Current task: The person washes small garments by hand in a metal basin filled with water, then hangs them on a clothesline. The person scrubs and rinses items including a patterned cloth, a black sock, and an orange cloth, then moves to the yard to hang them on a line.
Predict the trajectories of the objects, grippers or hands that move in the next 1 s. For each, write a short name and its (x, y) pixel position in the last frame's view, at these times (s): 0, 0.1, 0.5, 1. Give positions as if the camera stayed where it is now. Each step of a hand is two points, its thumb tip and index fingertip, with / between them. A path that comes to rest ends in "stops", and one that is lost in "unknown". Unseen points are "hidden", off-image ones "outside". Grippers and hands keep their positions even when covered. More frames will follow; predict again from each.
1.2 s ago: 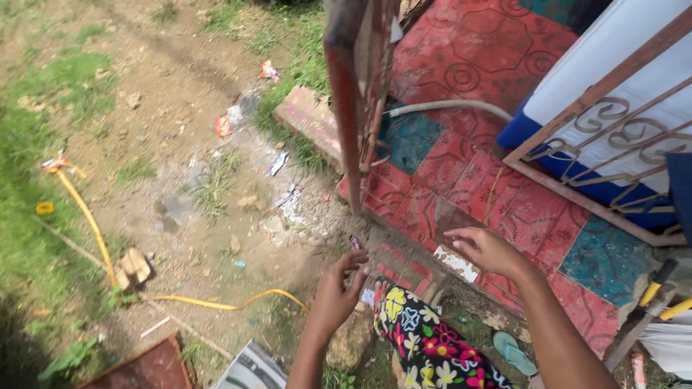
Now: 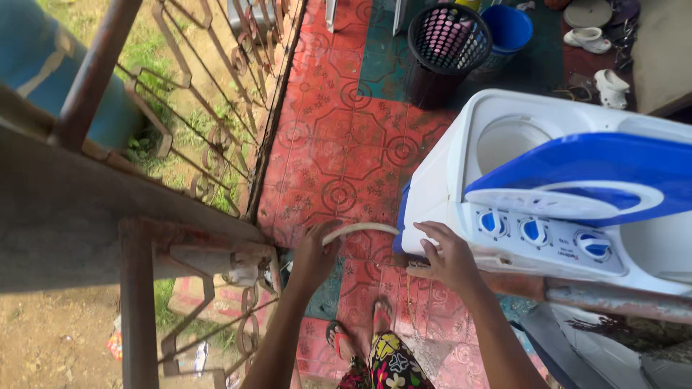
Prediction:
left hand: (338, 243)/(337, 228) (352, 207)/(348, 190) (335, 135)/(319, 99) (300, 68)/(285, 25)
right hand: (424, 247)/(416, 230) (424, 218)/(419, 199) (390, 130)/(396, 97) (381, 70)/(380, 36)

